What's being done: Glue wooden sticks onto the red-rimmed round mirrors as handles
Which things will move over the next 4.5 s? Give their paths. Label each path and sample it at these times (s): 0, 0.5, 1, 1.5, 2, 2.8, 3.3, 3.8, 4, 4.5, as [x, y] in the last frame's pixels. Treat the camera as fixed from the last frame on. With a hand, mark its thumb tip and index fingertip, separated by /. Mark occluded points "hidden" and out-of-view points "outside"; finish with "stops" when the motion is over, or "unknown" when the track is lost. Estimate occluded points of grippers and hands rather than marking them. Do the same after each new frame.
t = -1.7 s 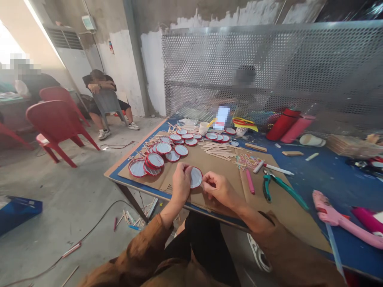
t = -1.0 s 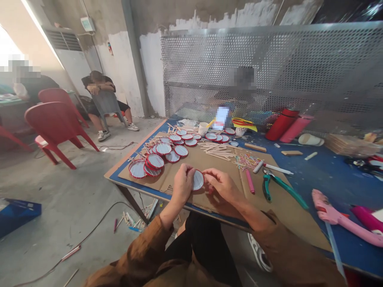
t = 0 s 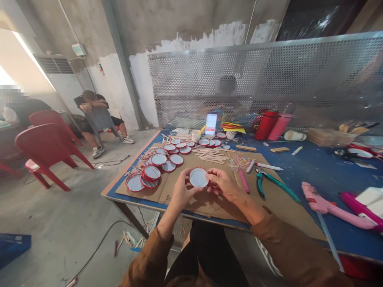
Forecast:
red-rimmed round mirror: [199, 178] [203, 176] [202, 177] [202, 176] [199, 182] [197, 185] stops
left hand: [203, 188]/[194, 172] [201, 186]/[196, 168] [199, 188]/[195, 169] [199, 187]/[196, 169] [193, 179]/[193, 174] [189, 178]/[192, 177] [188, 178]/[190, 178] [189, 178]/[187, 175] [189, 177]/[187, 177] [188, 178]/[192, 176]
right hand: [204, 176]/[203, 177] [208, 171]/[208, 173] [208, 172]/[208, 175] [208, 172]/[207, 174] [203, 178]/[203, 179] [201, 183]/[202, 184] stops

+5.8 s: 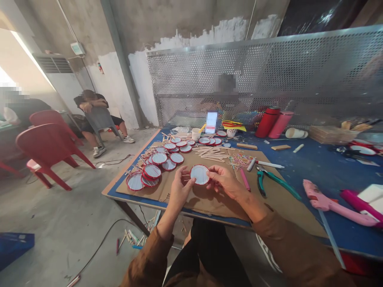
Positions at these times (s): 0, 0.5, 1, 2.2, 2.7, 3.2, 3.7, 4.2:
red-rimmed round mirror: [200, 175] [195, 174] [177, 175] stops
left hand: [194, 178]/[187, 168] [176, 173]/[179, 177] [198, 183]/[195, 193] [204, 190]/[211, 185] [218, 172]/[222, 176] [215, 144]/[216, 153] [213, 145]/[211, 152] [215, 159]/[214, 157]
right hand: [205, 173]/[206, 173] [200, 170]/[201, 169] [192, 170]/[193, 174] [185, 202]/[179, 199] unknown

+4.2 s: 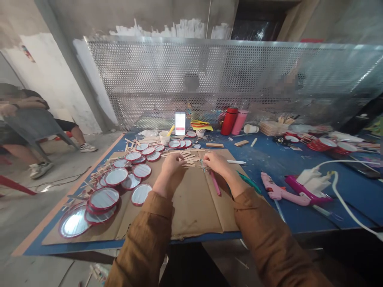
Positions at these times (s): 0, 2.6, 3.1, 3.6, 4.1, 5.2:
pink pen-shaped tool: [215, 183] [194, 155] [198, 159] stops
left hand: [185, 164]/[184, 162] [193, 158]/[189, 161] stops
right hand: [207, 160]/[205, 163] [191, 156]/[193, 148] [190, 154]/[192, 156] stops

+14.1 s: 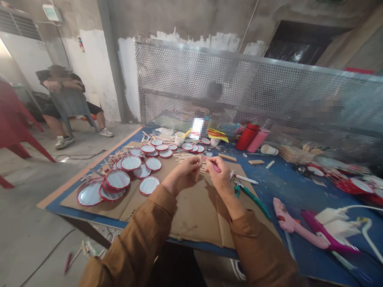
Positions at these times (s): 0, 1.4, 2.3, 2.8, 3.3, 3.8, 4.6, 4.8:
pink pen-shaped tool: [214, 165] [213, 165] [213, 165] [214, 165] [219, 162] [248, 157] [219, 153] [220, 155]
wooden stick: [197, 171] [197, 172] [197, 172] [198, 171] [190, 162] [198, 161] [195, 159] hidden
left hand: [204, 164]/[200, 168] [204, 164]/[200, 168] [205, 165]/[200, 168] [204, 165]/[200, 168] [195, 154]/[193, 158] [201, 158]/[202, 162] [196, 157]/[199, 160] unknown
right hand: [207, 160]/[207, 162] [206, 161]/[206, 162] [207, 160]/[206, 162] [208, 161]/[207, 162] [213, 156]/[215, 159] [254, 153]/[253, 157] [222, 154]/[221, 153] [223, 156]/[221, 155]

